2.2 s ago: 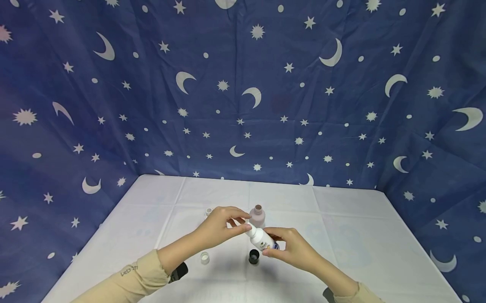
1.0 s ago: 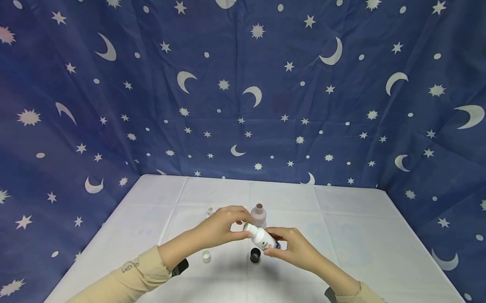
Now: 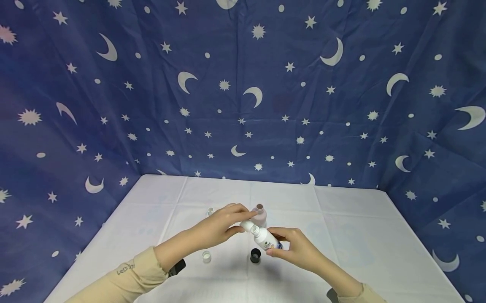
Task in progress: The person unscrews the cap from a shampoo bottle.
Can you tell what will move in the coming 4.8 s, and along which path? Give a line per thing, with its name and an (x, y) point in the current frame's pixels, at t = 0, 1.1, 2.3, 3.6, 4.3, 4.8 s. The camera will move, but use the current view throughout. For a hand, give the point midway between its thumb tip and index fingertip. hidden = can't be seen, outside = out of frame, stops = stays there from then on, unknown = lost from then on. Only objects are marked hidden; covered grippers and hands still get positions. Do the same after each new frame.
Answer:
white shampoo bottle with blue label: (267, 241) (269, 238) (279, 234) (295, 229) (299, 220) (303, 218)
white screw cap: (248, 226) (243, 219) (243, 220) (248, 237) (263, 239) (272, 245)
left hand: (250, 223) (245, 221) (245, 222) (250, 239) (265, 242) (274, 247)
right hand: (262, 243) (266, 240) (274, 235) (292, 229) (296, 221) (301, 217)

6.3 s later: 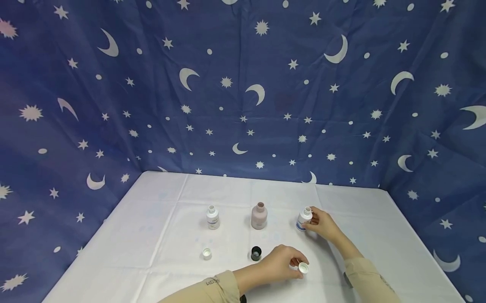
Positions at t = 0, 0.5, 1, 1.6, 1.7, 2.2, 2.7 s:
white screw cap: (303, 268) (316, 264) (312, 261) stops
left hand: (304, 271) (317, 267) (312, 264) stops

